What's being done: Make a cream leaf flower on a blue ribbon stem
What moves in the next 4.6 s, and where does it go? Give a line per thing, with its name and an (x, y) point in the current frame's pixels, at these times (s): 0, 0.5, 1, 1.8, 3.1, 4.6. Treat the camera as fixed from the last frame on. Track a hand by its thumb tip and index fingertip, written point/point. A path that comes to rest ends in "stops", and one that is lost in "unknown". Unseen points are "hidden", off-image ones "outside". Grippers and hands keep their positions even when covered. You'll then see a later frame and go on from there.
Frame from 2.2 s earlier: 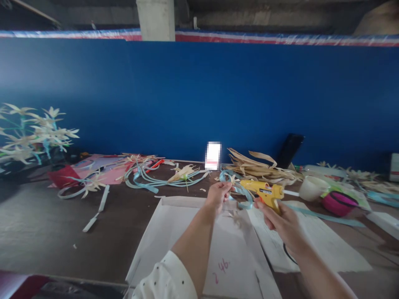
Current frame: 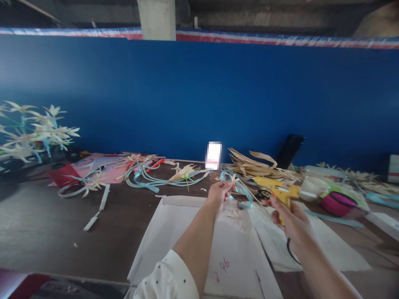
yellow hot glue gun: (279, 190) (300, 212) (307, 216) stops
small cream leaf flower: (233, 180) (233, 181) (234, 181) (225, 175) (230, 177) (229, 176)
left hand: (234, 181)/(233, 185) (235, 183)/(233, 186) (235, 182)/(234, 186) (226, 176)/(226, 182) (230, 180)/(229, 183) (229, 179)/(227, 183)
right hand: (270, 197)/(271, 198) (296, 210)/(295, 207) unknown

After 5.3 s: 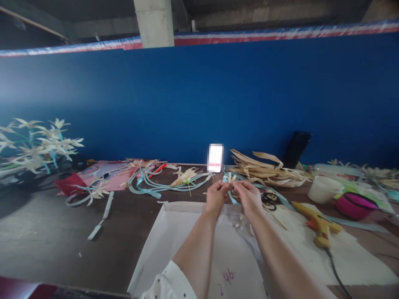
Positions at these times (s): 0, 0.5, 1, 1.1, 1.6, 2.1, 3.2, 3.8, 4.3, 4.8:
right hand: (233, 181)/(234, 186) (233, 182)/(235, 187) (232, 182)/(236, 189) (232, 182)/(236, 189) (232, 182)/(236, 189) (232, 182)/(233, 186) (238, 178)/(239, 182) (243, 176)/(245, 179) (236, 179)/(233, 187) (226, 186)/(225, 192)

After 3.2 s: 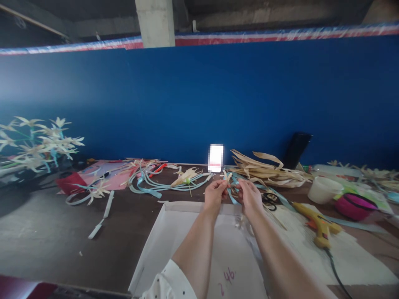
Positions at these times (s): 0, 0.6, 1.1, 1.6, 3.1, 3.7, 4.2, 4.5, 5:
small cream leaf flower: (227, 178) (227, 177) (226, 178) (226, 179) (227, 179) (232, 182) stops
right hand: (239, 178)/(239, 182) (244, 177)/(245, 179) (236, 179)/(233, 187) (226, 186)/(226, 192) (237, 178)/(234, 186) (236, 179)/(234, 179) stops

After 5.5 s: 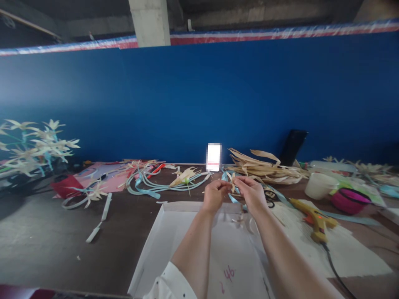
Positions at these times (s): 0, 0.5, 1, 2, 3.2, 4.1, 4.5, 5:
small cream leaf flower: (232, 181) (232, 182) (229, 180) (221, 175) (221, 178) (225, 177) (229, 180) (230, 181)
cream leaf petal strip: hidden hidden hidden hidden (242, 214) (234, 182) stops
left hand: (230, 186)/(231, 186) (229, 188)/(232, 187) (229, 184)/(230, 182) (221, 180)/(222, 178) (225, 182)/(224, 181) (228, 181)/(228, 182) (231, 183)/(230, 183) (231, 184)/(230, 184)
right hand: (234, 179)/(233, 179) (235, 180)/(234, 182) (239, 175)/(236, 172) (245, 173)/(243, 174) (246, 213)/(245, 214) (237, 183)/(237, 182) (232, 188)/(230, 185) (235, 185)/(235, 185)

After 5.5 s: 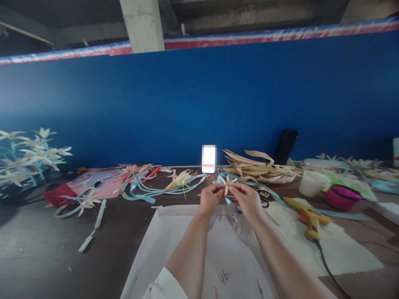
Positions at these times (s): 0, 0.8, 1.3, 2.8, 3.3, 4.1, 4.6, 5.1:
yellow hot glue gun: (310, 215) (310, 215) (310, 215) (310, 215) (307, 215) (257, 171) (240, 185) (238, 188)
small cream leaf flower: (227, 184) (228, 185) (228, 186) (224, 188) (227, 189) (214, 180) stops
left hand: (227, 188)/(227, 187) (227, 189)/(229, 188) (227, 190)/(228, 188) (227, 189)/(227, 190) (229, 192)/(229, 192) (216, 181)/(217, 184) stops
right hand: (230, 187)/(228, 186) (230, 188)/(228, 186) (230, 188)/(230, 187) (265, 192)/(265, 195) (299, 218)/(313, 230) (247, 188)/(247, 181) (234, 197)/(236, 197) (232, 195)/(233, 199)

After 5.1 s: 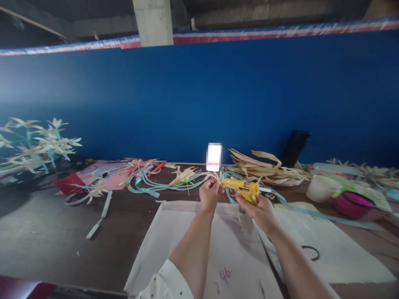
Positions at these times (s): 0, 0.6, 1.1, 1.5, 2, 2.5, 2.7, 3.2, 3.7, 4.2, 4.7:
yellow hot glue gun: (244, 188) (246, 187) (247, 187) (246, 187) (247, 187) (247, 187) (247, 187) (247, 187) (260, 181) (306, 213) (309, 221)
right hand: (238, 195)/(238, 198) (239, 195)/(241, 198) (240, 195)/(242, 199) (240, 195)/(241, 198) (240, 195)/(242, 198) (241, 196)/(242, 198) (241, 195)/(242, 197) (240, 195)/(242, 198) (250, 190)/(254, 194) (303, 213)/(308, 209) (330, 227)/(338, 223)

